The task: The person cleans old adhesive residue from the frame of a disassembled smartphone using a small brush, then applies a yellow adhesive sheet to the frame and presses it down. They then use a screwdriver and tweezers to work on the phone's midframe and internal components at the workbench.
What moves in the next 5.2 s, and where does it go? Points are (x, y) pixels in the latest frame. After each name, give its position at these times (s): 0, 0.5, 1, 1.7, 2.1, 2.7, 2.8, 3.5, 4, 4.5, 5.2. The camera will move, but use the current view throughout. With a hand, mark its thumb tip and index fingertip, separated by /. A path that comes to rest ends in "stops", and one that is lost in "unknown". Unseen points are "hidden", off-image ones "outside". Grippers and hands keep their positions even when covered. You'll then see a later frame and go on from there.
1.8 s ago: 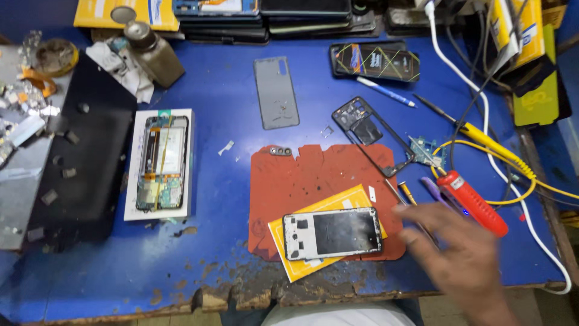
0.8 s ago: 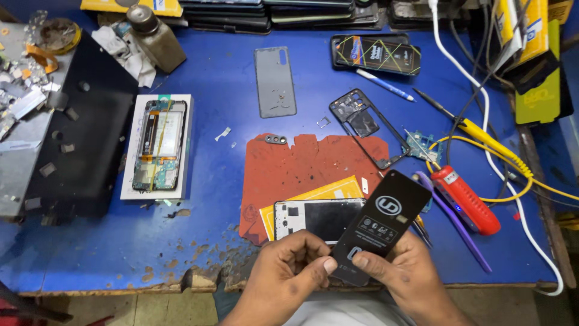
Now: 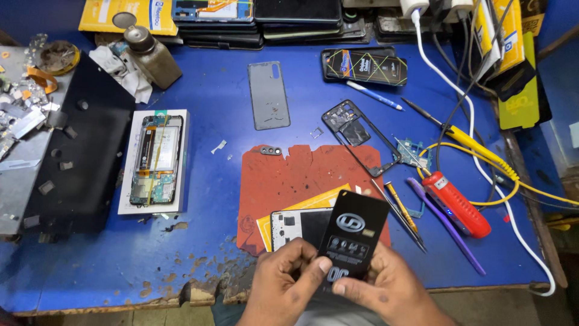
smartphone midframe with battery: (309, 229) (319, 230) (322, 231) (251, 208) (262, 219) (271, 217) (273, 216) (276, 217) (283, 215) (282, 220) (297, 227)
black replacement screen with UD logo: (350, 243) (400, 220) (417, 224) (401, 216) (396, 217) (377, 215) (368, 212) (331, 218) (332, 218) (320, 221) (305, 223)
left hand: (322, 261)/(315, 270) (312, 254)/(308, 212) (311, 253)/(305, 222) (259, 207)/(259, 188) (249, 202)/(271, 195) (238, 200)/(286, 194) (243, 198)/(292, 192) (264, 203)/(303, 193) (268, 204)/(288, 196) (275, 209)/(300, 197) (313, 225)/(301, 193)
right hand: (339, 287)/(334, 245) (381, 256)/(389, 208) (398, 254)/(402, 217) (381, 246)/(391, 201) (375, 246)/(384, 205) (363, 248)/(376, 191) (359, 247)/(377, 185) (331, 256)/(351, 179) (332, 257)/(354, 177) (332, 256)/(343, 185) (321, 253)/(330, 201)

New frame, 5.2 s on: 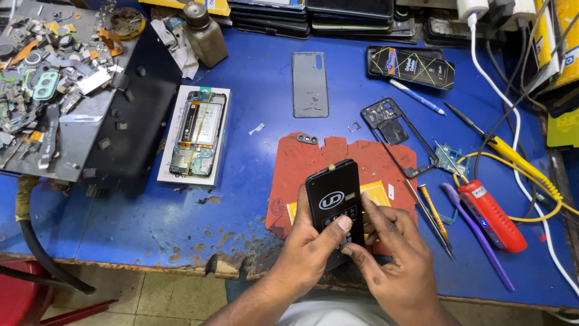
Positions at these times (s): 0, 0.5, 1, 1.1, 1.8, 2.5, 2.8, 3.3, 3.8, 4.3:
smartphone midframe with battery: (334, 216) (333, 217) (326, 214) (324, 215) (326, 228) (329, 237) (333, 238) (341, 240) (342, 236) (314, 210)
black replacement screen with UD logo: (336, 216) (334, 217) (326, 212) (325, 213) (327, 228) (330, 237) (333, 238) (342, 239) (343, 235) hidden
left hand: (345, 218)/(334, 185) (342, 219)/(333, 183) (333, 210)/(344, 193) (333, 209)/(347, 193) (327, 198)/(335, 173) (335, 204)/(349, 185) (339, 204)/(353, 184) (340, 207)/(348, 167) (338, 204)/(337, 159) (336, 218)/(329, 181)
right hand: (348, 247)/(365, 197) (344, 250)/(362, 203) (360, 250)/(351, 239) (360, 252)/(351, 241) (358, 261)/(351, 248) (356, 263)/(345, 249) (358, 265)/(347, 251) (366, 261)/(351, 252) (368, 257)/(355, 246) (345, 264)/(354, 243)

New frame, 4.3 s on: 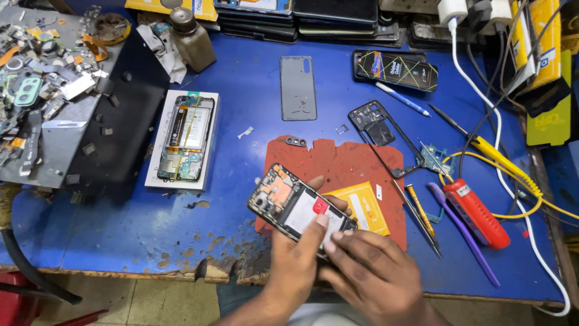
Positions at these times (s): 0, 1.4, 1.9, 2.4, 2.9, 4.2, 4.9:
smartphone midframe with battery: (303, 212) (303, 234) (310, 247) (301, 224) (302, 223) (304, 234) (301, 220)
left hand: (325, 219)/(318, 183) (328, 246)/(329, 204) (333, 254)/(335, 212) (320, 230)/(323, 193) (322, 230)/(323, 192) (330, 248)/(326, 204) (313, 226)/(321, 186)
right hand: (335, 265)/(343, 244) (356, 247)/(359, 238) (355, 248)/(358, 238) (358, 246)/(359, 238) (359, 245)/(357, 237) (356, 247)/(359, 238) (367, 252)/(365, 234)

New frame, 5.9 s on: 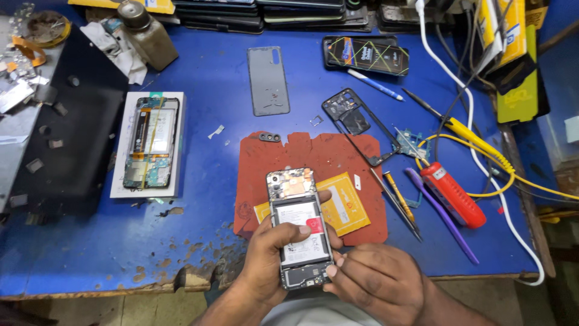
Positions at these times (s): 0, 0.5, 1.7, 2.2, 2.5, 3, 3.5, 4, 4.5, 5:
smartphone midframe with battery: (300, 228) (310, 239) (309, 242) (301, 246) (300, 247) (302, 237) (311, 228) (302, 225) (292, 225) (311, 240)
black replacement screen with UD logo: hidden hidden hidden hidden hidden hidden (307, 230) (299, 227) (289, 227) (308, 241)
long metal tweezers: (396, 205) (396, 205) (396, 205) (396, 205) (396, 205) (396, 205) (396, 205) (396, 205) (396, 205) (405, 192)
left hand: (302, 231)/(324, 192) (319, 253)/(333, 220) (322, 238)/(332, 218) (302, 220)/(308, 207) (301, 221)/(307, 208) (298, 211)/(304, 201) (277, 219)/(281, 176) (293, 208)/(273, 184) (278, 205)/(257, 184) (297, 203)/(290, 187)
right hand: (327, 277)/(336, 272) (353, 238)/(342, 218) (348, 232)/(346, 200) (331, 268)/(339, 211) (331, 269)/(338, 213) (317, 275)/(334, 221) (344, 274)/(324, 230) (339, 252)/(325, 228) (408, 191)/(407, 180) (408, 207)/(415, 199)

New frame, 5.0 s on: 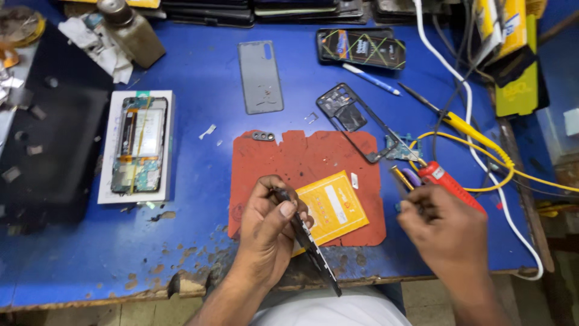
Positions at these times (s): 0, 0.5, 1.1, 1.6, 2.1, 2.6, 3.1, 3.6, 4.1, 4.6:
long metal tweezers: (404, 194) (373, 230) (371, 248) (370, 249) (371, 254) (372, 257) stops
left hand: (292, 204)/(285, 187) (297, 208)/(291, 189) stops
right hand: (406, 204)/(412, 196) (361, 240)/(367, 229) (352, 250)/(356, 244) (352, 251)/(355, 245) (351, 253)/(353, 247) (346, 261)/(349, 250) stops

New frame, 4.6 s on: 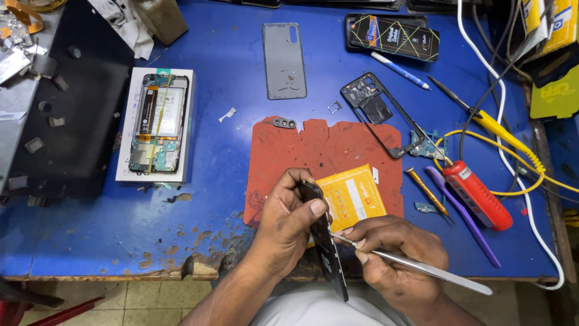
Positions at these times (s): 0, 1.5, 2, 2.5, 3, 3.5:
long metal tweezers: (412, 264) (412, 262) (413, 262) (416, 260) (427, 247) (415, 257)
right hand: (364, 255)/(366, 245) (365, 254)/(365, 243) (365, 254)/(366, 243) (370, 254)/(369, 242) (379, 240)/(382, 233) (369, 247)/(374, 240)

